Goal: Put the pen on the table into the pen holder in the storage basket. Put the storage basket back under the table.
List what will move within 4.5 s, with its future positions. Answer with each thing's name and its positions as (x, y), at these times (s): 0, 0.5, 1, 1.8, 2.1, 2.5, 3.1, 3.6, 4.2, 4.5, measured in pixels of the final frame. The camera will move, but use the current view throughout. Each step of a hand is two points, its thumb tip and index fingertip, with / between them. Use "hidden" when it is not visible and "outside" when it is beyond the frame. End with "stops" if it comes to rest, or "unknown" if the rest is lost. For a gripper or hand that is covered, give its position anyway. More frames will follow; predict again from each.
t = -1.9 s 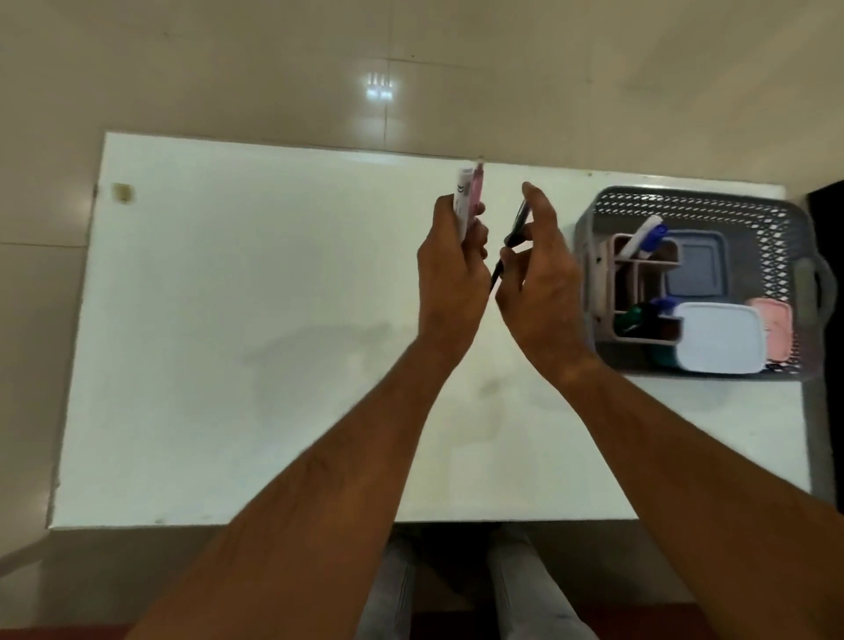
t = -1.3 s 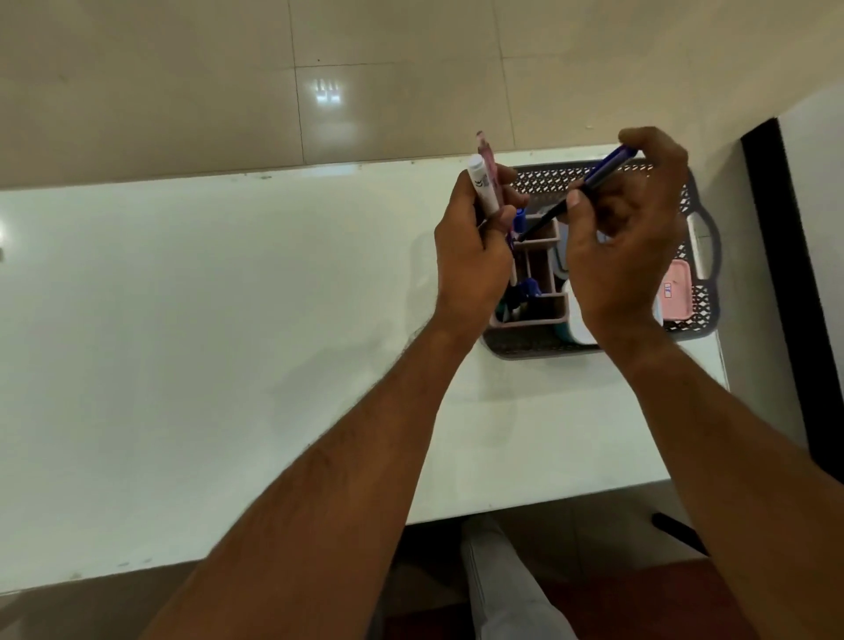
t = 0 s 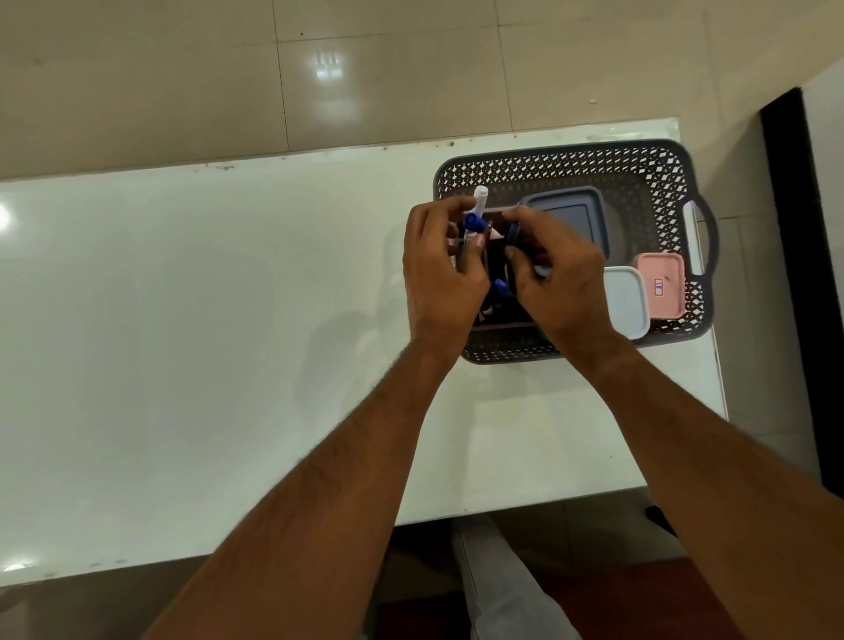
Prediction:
white marker and pink pen bunch: (480, 244) (479, 248) (479, 248) (471, 251) (475, 253) (474, 254) (476, 256) (480, 228) outside hidden
black pen with blue cap: (510, 239) (496, 240) (496, 240) (485, 242) (485, 244) (483, 246) (483, 246) (489, 219) outside hidden
gray perforated storage basket: (572, 249) (572, 249) (572, 249) (570, 248) (572, 250) (572, 251) (572, 251) (598, 232) outside outside
left hand: (475, 237)/(467, 202) (466, 232)/(456, 205) (430, 221)/(412, 199) (430, 229)/(443, 249) (435, 228)/(458, 251) (438, 231)/(452, 257) (441, 234)/(452, 261) (437, 197)/(448, 242) outside unknown
right hand: (513, 245)/(513, 211) (519, 249)/(530, 202) (648, 197)/(661, 173) (708, 204)/(695, 219) (712, 202)/(690, 219) (714, 203)/(688, 216) (702, 209)/(679, 223) (760, 176)/(733, 196) outside outside

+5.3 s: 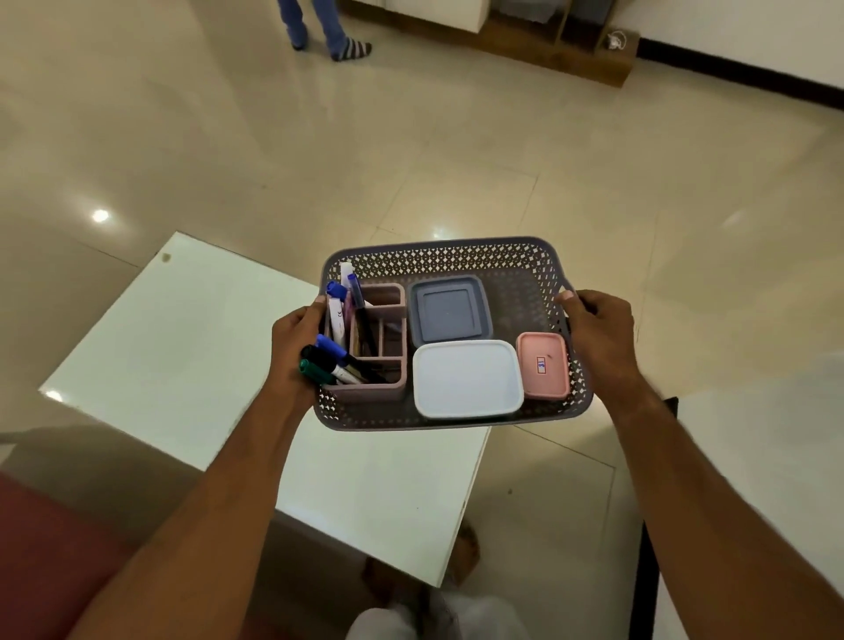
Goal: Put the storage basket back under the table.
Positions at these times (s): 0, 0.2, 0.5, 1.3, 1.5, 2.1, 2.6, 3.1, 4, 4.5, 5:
white marker and pink pen bunch: (340, 317) (334, 310) (352, 288) (409, 226) (400, 209) (356, 160) (348, 167) (429, 184) (535, 225) (507, 267) (485, 304)
black pen with blue cap: (361, 310) (356, 302) (371, 278) (418, 213) (407, 196) (358, 147) (342, 155) (414, 177) (522, 224) (496, 267) (476, 305)
gray perforated storage basket: (448, 331) (444, 321) (458, 288) (484, 197) (466, 176) (402, 115) (353, 111) (383, 133) (478, 202) (461, 251) (445, 291)
left hand: (323, 301)/(336, 320) (315, 292)/(330, 310) (330, 273)/(347, 292) (385, 219)/(404, 226) (376, 204)/(394, 210) (333, 163)/(354, 162) (332, 177)/(347, 168) (426, 203)/(432, 191) (545, 243)/(539, 235) (513, 281)/(510, 271) (490, 314)/(488, 308)
right hand: (568, 291)/(552, 309) (558, 279)/(552, 304) (558, 234)/(555, 257) (539, 125)/(535, 146) (511, 104)/(508, 123) (415, 40)/(415, 60) (322, 42)/(328, 61) (309, 76)/(322, 91) (418, 175)/(413, 188) (412, 232)/(405, 245) (400, 276)/(395, 288)

